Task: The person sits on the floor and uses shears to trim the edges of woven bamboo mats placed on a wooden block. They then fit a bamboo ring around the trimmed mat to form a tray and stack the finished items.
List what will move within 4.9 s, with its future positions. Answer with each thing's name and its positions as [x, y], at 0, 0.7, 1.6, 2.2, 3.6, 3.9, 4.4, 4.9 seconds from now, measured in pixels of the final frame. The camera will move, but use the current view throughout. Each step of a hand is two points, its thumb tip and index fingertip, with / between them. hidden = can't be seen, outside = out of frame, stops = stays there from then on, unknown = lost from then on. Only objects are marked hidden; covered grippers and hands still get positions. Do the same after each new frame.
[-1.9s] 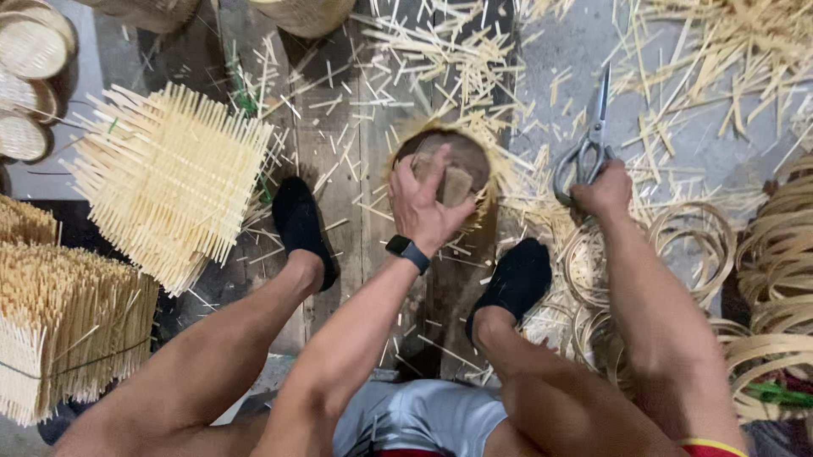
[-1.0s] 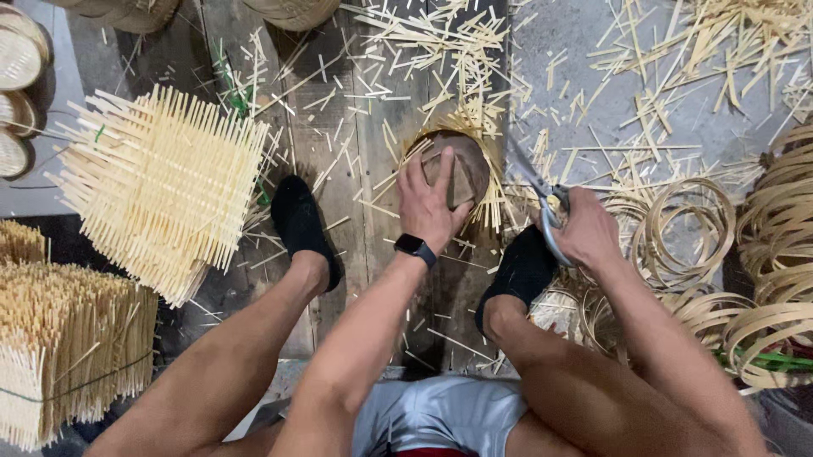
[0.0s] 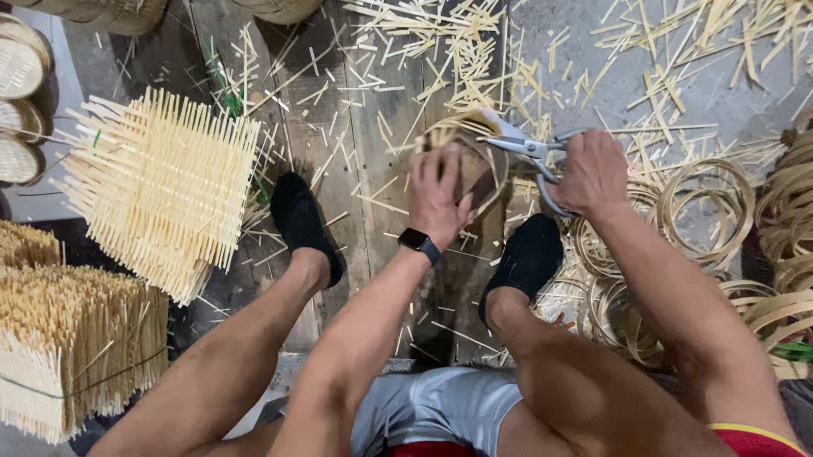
large metal shears: [535, 150] [530, 147] [521, 141] [537, 146] [597, 114] [601, 107] stops
round wooden mold with block handle: [462, 171] [458, 165] [460, 166] [449, 159] [458, 171] [470, 184] [467, 177] [468, 174]
round woven bamboo tray: [462, 169] [458, 165] [458, 163] [449, 157] [458, 170] [471, 180] stops
left hand: [470, 197]/[455, 142] [470, 198]/[453, 139] [476, 201]/[453, 129] [472, 184]/[419, 133] [438, 135]/[422, 112] [459, 137]/[452, 133] [417, 155]/[415, 164] [425, 172]/[420, 168]
right hand: [547, 171]/[574, 149] [561, 160]/[574, 148] [547, 161]/[569, 137] [560, 157]/[582, 146] [566, 151]/[614, 146] [505, 171]/[510, 165] [504, 187]/[505, 190] [510, 185]/[508, 189]

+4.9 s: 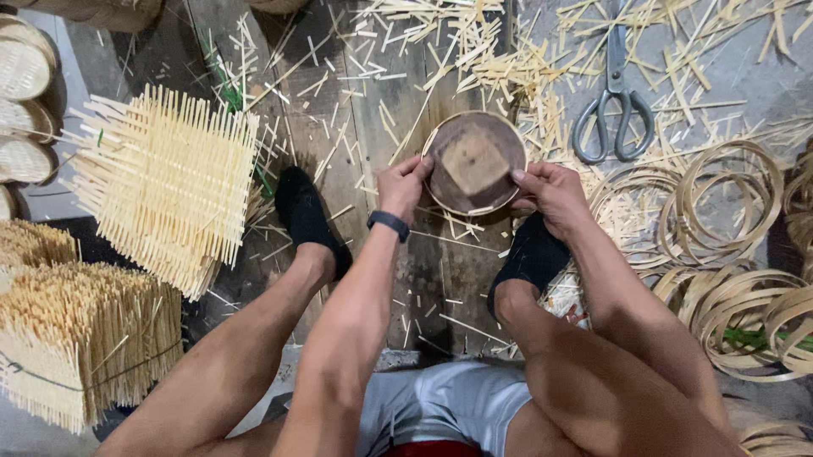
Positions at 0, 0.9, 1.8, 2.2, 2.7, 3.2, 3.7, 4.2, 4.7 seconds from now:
large metal shears: [614, 88] [616, 87] [544, 134] [631, 67] stops
round wooden mold with block handle: [474, 163] [440, 170] [439, 170] [466, 163] [481, 175] [558, 170] [554, 171] [561, 168] [492, 154]
round woven bamboo tray: [474, 164] [440, 171] [439, 171] [447, 141] [438, 160] [411, 159] outside outside outside
left hand: [430, 161]/[426, 157] [404, 169]/[406, 170] [402, 167]/[405, 173] [427, 172]/[419, 155] [410, 137]/[415, 153] [436, 158]/[403, 129] [306, 24]/outside outside [433, 86]/[410, 55]
right hand: [517, 173]/[516, 177] [595, 148]/[636, 120] [564, 156]/[572, 142] [516, 170]/[538, 134] [470, 197]/[493, 164] [562, 174]/[564, 162] [561, 180]/[564, 168] [569, 178]/[573, 166] [528, 147]/[504, 141]

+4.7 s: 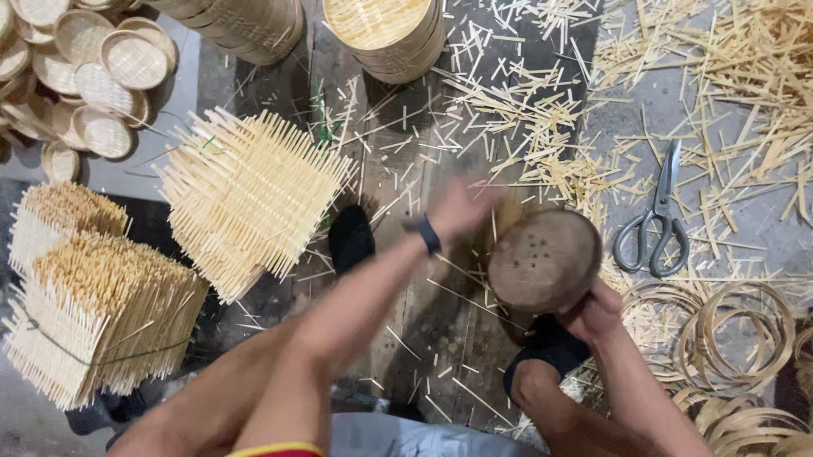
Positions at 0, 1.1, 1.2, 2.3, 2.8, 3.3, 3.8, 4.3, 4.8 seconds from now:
round wooden mold with block handle: [544, 261] [493, 228] hidden hidden hidden hidden hidden hidden hidden
woven bamboo mat: [254, 193] [385, 158] [460, 206] [518, 242] stops
thin bamboo ring: hidden hidden hidden hidden hidden [766, 348] [714, 387] [593, 440] [569, 284]
left hand: [502, 191]/[486, 160] [398, 238]/[403, 223] [441, 270]/[457, 253] [486, 282]/[509, 249] [481, 291]/[506, 259] [508, 273]/[516, 239] [705, 353]/[730, 332] [559, 257]/[548, 331] [467, 216]/[505, 229]
right hand: [578, 264]/[554, 252] [576, 254]/[554, 253] [580, 251]/[554, 248] [551, 253]/[558, 238] [604, 261]/[625, 249] [736, 367]/[736, 366] [790, 373]/[786, 348] [574, 347]/[580, 349] [703, 275]/[643, 290]

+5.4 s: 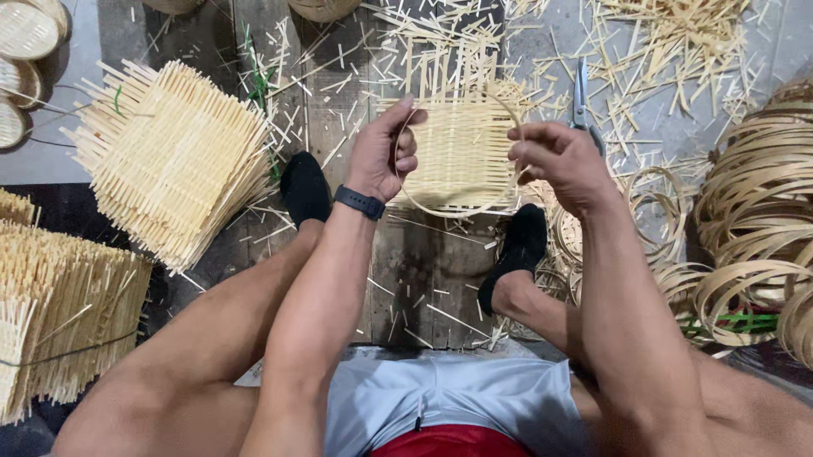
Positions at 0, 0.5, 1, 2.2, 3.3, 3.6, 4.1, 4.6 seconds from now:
large metal shears: [579, 119] [579, 119] [579, 119] [579, 119] [579, 119] [579, 119] [594, 108] [577, 126]
round wooden mold with block handle: hidden hidden hidden hidden hidden [483, 109] [479, 142] [464, 124]
woven bamboo mat: [457, 146] [457, 146] [457, 146] [485, 131] [465, 150] [488, 103] [481, 132] [465, 118]
left hand: [405, 101]/[416, 121] [395, 152]/[389, 140] [396, 150]/[391, 145] [463, 112]/[462, 117] [461, 124]/[456, 106] [466, 151]/[481, 140] [471, 184]/[464, 113] [470, 161]/[442, 87]
right hand: [518, 143]/[512, 136] [483, 149]/[491, 141] [487, 148]/[493, 143] [429, 207]/[439, 160] [496, 88]/[496, 106] [626, 149]/[647, 136] [551, 172]/[576, 152] [564, 161]/[587, 150]

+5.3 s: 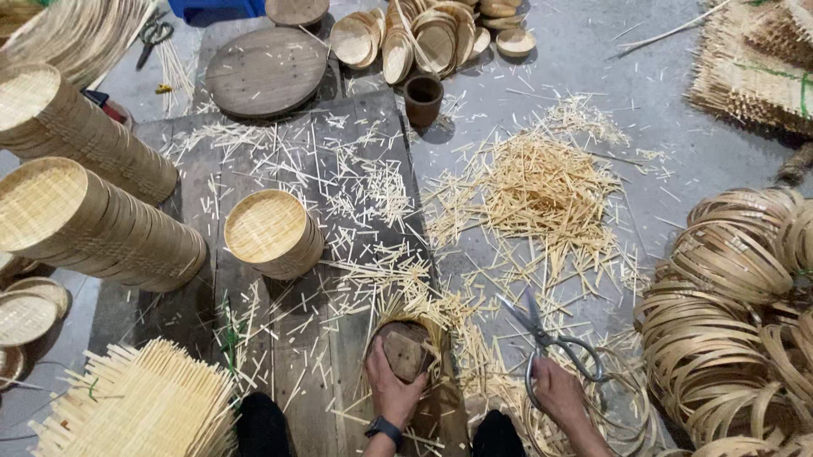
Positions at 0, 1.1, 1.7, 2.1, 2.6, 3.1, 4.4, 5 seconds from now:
large metal shears: [542, 338] [506, 346] [503, 352] [497, 352] [503, 405] [473, 370] [475, 370] [465, 368]
round wooden mold with block handle: [405, 352] [418, 345] [418, 345] [418, 345] [421, 361] [413, 354] [415, 363] [419, 368]
woven bamboo mat: [408, 345] [419, 344] [419, 344] [419, 344] [423, 353] [414, 348] [416, 359] [419, 363]
left hand: [424, 371]/[376, 334] [519, 353]/[498, 326] [517, 361]/[497, 339] [512, 343]/[485, 326] [435, 392]/[401, 347] [443, 375]/[387, 355] [428, 396]/[376, 354] [441, 406]/[400, 358]
right hand: [536, 359]/[533, 366] [509, 382]/[502, 357] [504, 383]/[497, 356] [496, 385]/[484, 379] [503, 429]/[514, 403] [487, 392]/[505, 382] [495, 384]/[502, 371] [482, 387]/[499, 365]

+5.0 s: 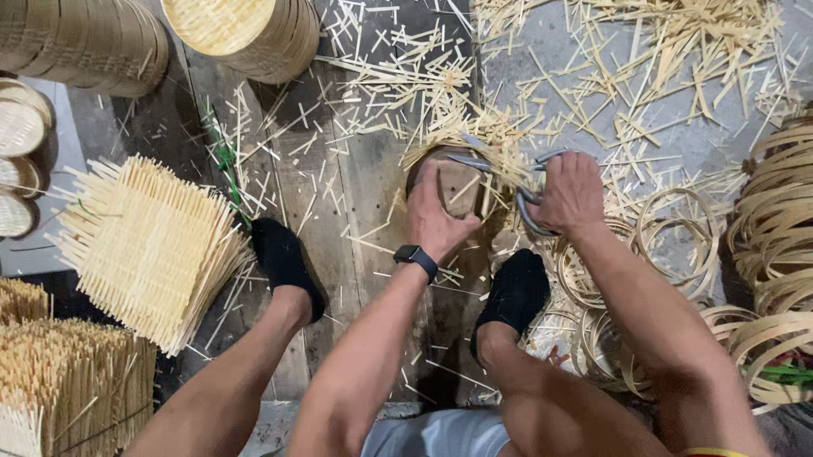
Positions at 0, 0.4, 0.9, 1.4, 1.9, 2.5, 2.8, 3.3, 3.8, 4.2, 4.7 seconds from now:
large metal shears: [514, 175] [527, 188] [530, 203] [515, 188] [516, 182] [515, 188] [518, 181] [510, 178] [508, 174] [501, 178] [579, 142]
round wooden mold with block handle: [451, 185] [448, 185] [445, 192] [434, 192] [440, 193] [439, 196] [440, 196] [429, 193] [440, 196] [442, 202] [439, 207]
woven bamboo mat: [452, 178] [449, 178] [444, 188] [435, 189] [439, 189] [439, 192] [441, 193] [430, 191] [441, 194] [443, 200] [442, 207]
left hand: [476, 218]/[432, 161] [469, 220]/[427, 157] [458, 223]/[446, 164] [466, 219]/[427, 165] [446, 232]/[441, 170] [463, 223]/[406, 174] [464, 226]/[420, 168] [458, 206]/[395, 177] [461, 234]/[431, 163] [447, 239]/[439, 178] [410, 177]/[404, 178]
right hand: [531, 197]/[560, 175] [521, 206]/[537, 206] [519, 223]/[528, 251] [533, 207]/[553, 199] [542, 199]/[558, 186] [527, 203]/[555, 189] [540, 196]/[554, 181] [528, 203]/[554, 183] [533, 203]/[554, 179] [525, 205]/[546, 178] [561, 183]/[592, 160]

